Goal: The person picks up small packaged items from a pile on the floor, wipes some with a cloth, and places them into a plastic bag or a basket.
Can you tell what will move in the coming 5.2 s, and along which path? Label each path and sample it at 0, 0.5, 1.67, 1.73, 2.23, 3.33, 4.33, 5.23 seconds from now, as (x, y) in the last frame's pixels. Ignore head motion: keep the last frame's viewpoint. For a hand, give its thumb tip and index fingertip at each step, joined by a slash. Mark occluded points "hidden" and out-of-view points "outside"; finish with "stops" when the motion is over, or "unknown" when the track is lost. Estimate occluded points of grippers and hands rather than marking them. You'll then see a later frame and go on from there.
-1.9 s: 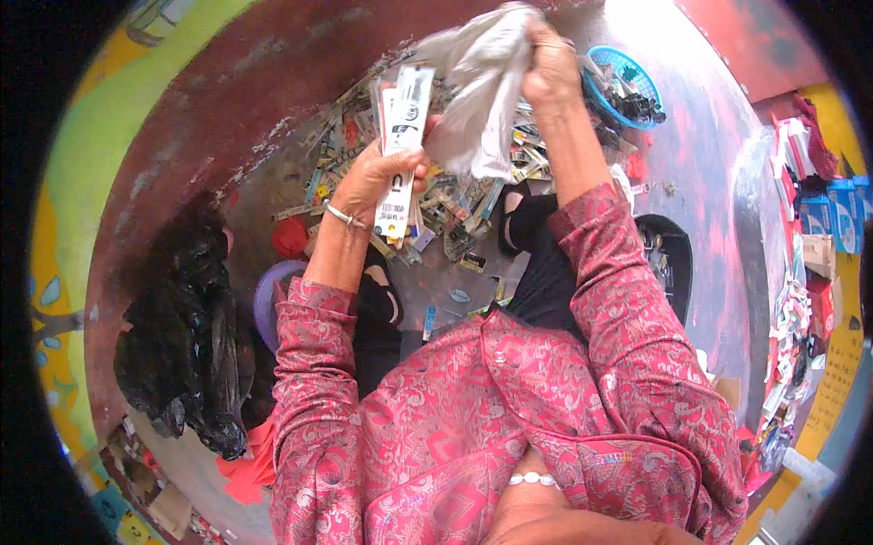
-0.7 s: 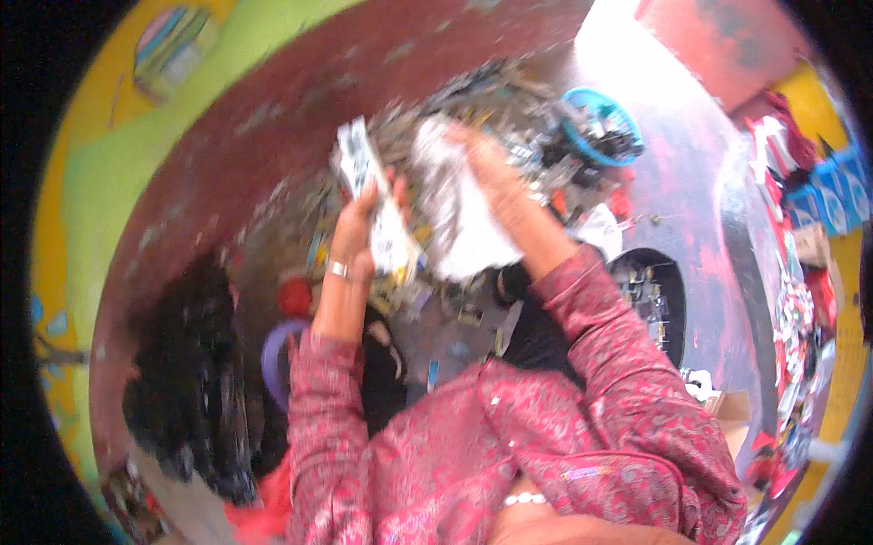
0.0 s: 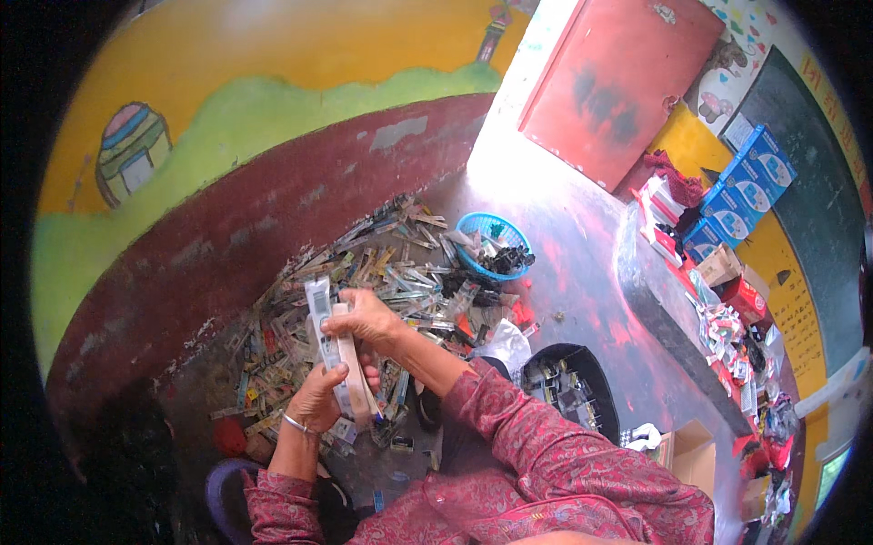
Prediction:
bundle of pen refill packets: (341, 352) (326, 361) (340, 359) (339, 356) (329, 354) (330, 353) (321, 354) (319, 353)
white wiping cloth: (369, 332) (382, 291) (380, 363) (379, 362) (372, 342) (371, 364) (368, 325) (377, 292)
left hand: (346, 366)/(362, 358) (334, 360)/(343, 355) (336, 357)/(362, 356) (336, 357)/(355, 354) (341, 362)/(344, 351) (337, 362)/(346, 350) (343, 370)/(341, 347) (338, 370)/(338, 346)
right hand: (325, 328)/(326, 311) (384, 252)/(380, 254) (331, 325)/(334, 319) (332, 324)/(336, 318) (347, 287)/(347, 296) (334, 341)/(329, 326) (354, 299)/(352, 291) (365, 280)/(365, 286)

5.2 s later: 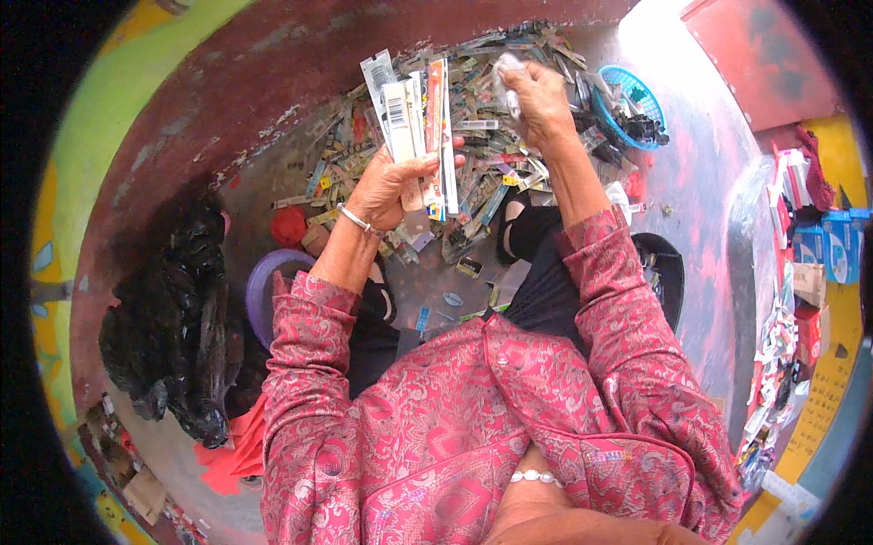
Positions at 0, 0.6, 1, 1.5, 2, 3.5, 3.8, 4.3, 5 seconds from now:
bundle of pen refill packets: (420, 134) (435, 137) (423, 138) (426, 137) (430, 147) (430, 147) (436, 157) (447, 161) (429, 139)
white wiping cloth: (509, 87) (482, 144) (474, 88) (487, 141) (474, 178) (507, 95) (476, 160) (477, 155) (488, 87)
left hand: (440, 157)/(446, 131) (452, 156)/(455, 134) (446, 161)/(445, 141) (446, 164)/(454, 135) (454, 172)/(456, 158) (444, 175)/(454, 147) (448, 194)/(474, 168) (449, 192)/(491, 177) (440, 158)/(451, 147)
right hand: (499, 69)/(495, 77) (445, 100)/(446, 94) (445, 112)/(439, 98) (470, 82)/(457, 94) (435, 118)/(458, 119) (525, 41)/(513, 47) (465, 110)/(432, 132) (432, 128)/(433, 124) (486, 78)/(479, 74)

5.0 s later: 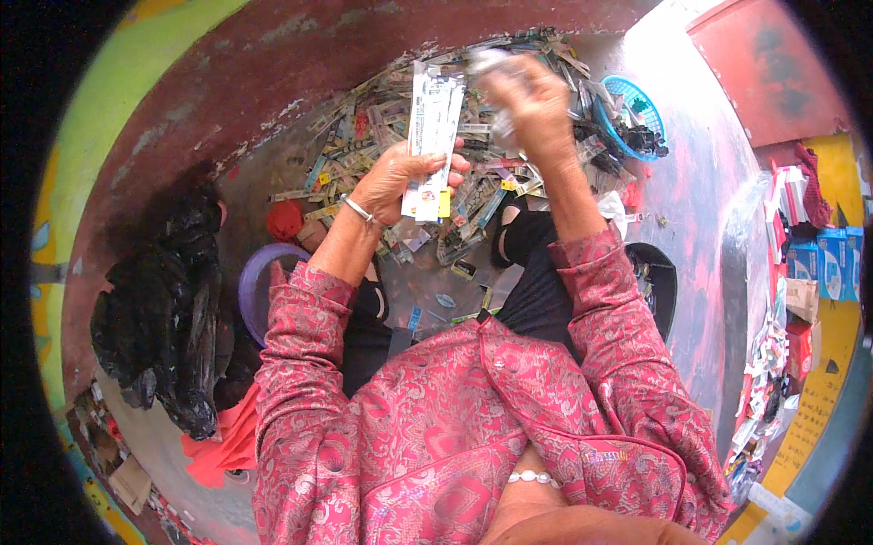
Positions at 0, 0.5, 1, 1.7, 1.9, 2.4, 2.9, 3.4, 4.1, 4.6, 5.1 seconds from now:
bundle of pen refill packets: (432, 139) (420, 140) (429, 149) (447, 157) (437, 118) (403, 88) (353, 77) (425, 127) (407, 113) (453, 134) (448, 145)
white wiping cloth: (494, 90) (523, 91) (534, 95) (490, 144) (488, 134) (453, 156) (457, 203) (451, 67) (506, 107) (498, 156) (562, 80)
left hand: (442, 158)/(454, 148) (433, 150)/(449, 137) (432, 164)/(450, 156) (445, 165)/(482, 163) (374, 91)/(449, 101) (456, 119)/(431, 69) (389, 84)/(385, 75) (453, 143)/(454, 136) (436, 130)/(438, 118) (466, 152)/(477, 154) (466, 157)/(470, 155)
right hand: (493, 81)/(486, 77) (526, 53)/(517, 56) (541, 42)/(526, 53) (486, 82)/(473, 81) (502, 65)/(481, 71) (469, 86)/(457, 83) (471, 126)/(449, 137) (434, 103)/(420, 82) (550, 73)/(522, 62) (519, 70)/(474, 75) (600, 54)/(586, 34)

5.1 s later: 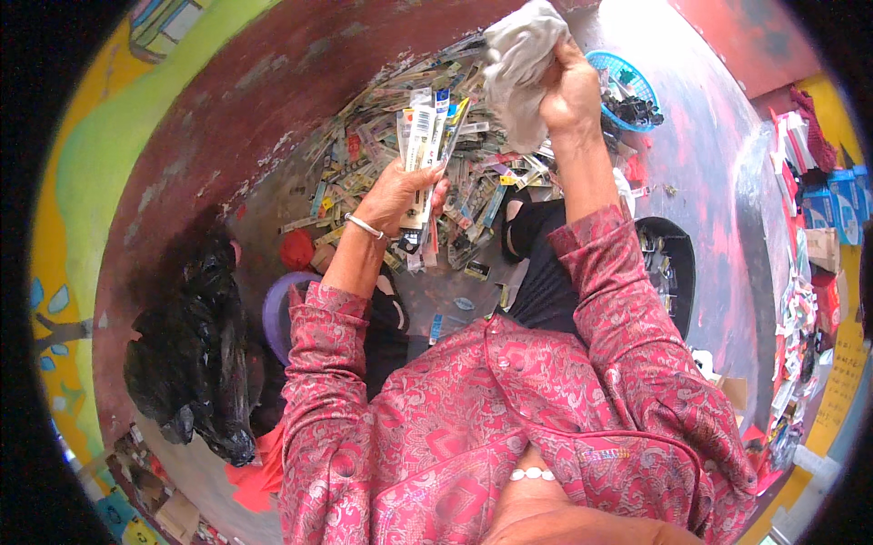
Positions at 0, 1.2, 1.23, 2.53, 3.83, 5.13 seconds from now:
bundle of pen refill packets: (426, 158) (405, 121) (411, 122) (422, 175) (416, 162) (414, 172)
white wiping cloth: (522, 71) (423, 185) (425, 189) (410, 107) (510, 105) (396, 127)
left hand: (444, 167)/(450, 163) (404, 160)/(365, 107) (406, 162)/(369, 109) (449, 188)/(457, 180) (427, 161)/(437, 158) (431, 156)/(437, 152)
right hand: (554, 36)/(536, 19) (400, 132)/(397, 127) (402, 132)/(399, 127) (421, 109)/(419, 98) (506, 44)/(504, 51) (414, 123)/(408, 113)

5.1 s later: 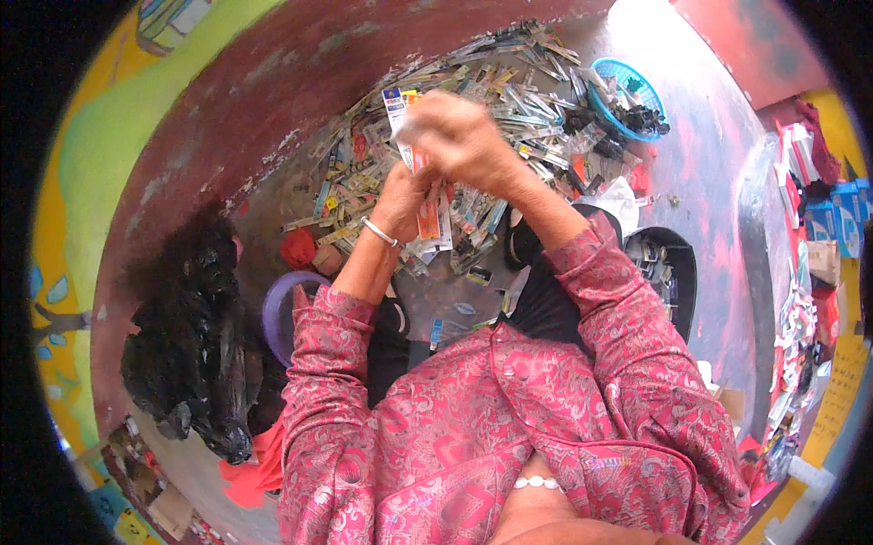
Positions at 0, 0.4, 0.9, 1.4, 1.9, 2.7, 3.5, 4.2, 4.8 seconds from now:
bundle of pen refill packets: (423, 174) (409, 157) (428, 165) (425, 160) (434, 180) (438, 164) (439, 182) (443, 175) (433, 161)
white wiping cloth: (406, 128) (517, 109) (473, 171) (473, 167) (421, 112) (475, 156) (416, 123) (447, 98) (458, 86)
left hand: (441, 159)/(446, 155) (424, 157)/(430, 158) (453, 174)/(455, 167) (441, 165)/(445, 152) (455, 193)/(459, 183) (454, 174)/(448, 162) (455, 177)/(453, 161) (452, 187)/(452, 173) (445, 175)/(440, 160)
right hand: (426, 125)/(419, 114) (509, 50)/(511, 64) (417, 143)/(431, 136) (430, 122)/(427, 119) (425, 124)/(427, 110) (443, 112)/(449, 112) (417, 118)/(419, 106) (455, 84)/(469, 81) (461, 66)/(469, 68)

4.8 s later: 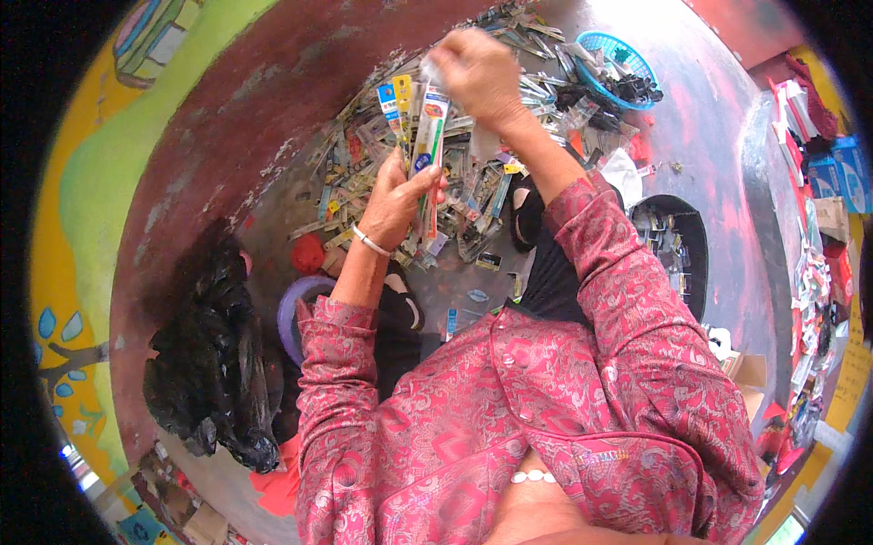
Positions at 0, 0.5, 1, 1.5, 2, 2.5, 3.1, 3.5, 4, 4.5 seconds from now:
bundle of pen refill packets: (424, 153) (429, 169) (428, 157) (404, 158) (348, 148) (384, 146) (486, 118) (506, 106) (486, 94) (440, 101)
white wiping cloth: (439, 76) (479, 167) (473, 128) (504, 73) (440, 85) hidden hidden hidden hidden hidden
left hand: (437, 164)/(431, 151) (413, 169)/(455, 154) (444, 173)/(456, 149) (409, 185)/(431, 155) (354, 142)/(356, 137) (382, 134)/(387, 145) (483, 98)/(501, 124) (465, 110)/(491, 118) (486, 106)/(490, 114) (420, 75)/(428, 77)
right hand: (440, 56)/(448, 57) (409, 110)/(406, 117) (443, 73)/(447, 76) (494, 11)/(487, 21) (426, 47)/(419, 45) (411, 139)/(414, 142) (485, 95)/(476, 99) (512, 85)/(501, 79) (491, 115)/(496, 108) (495, 118)/(477, 119)

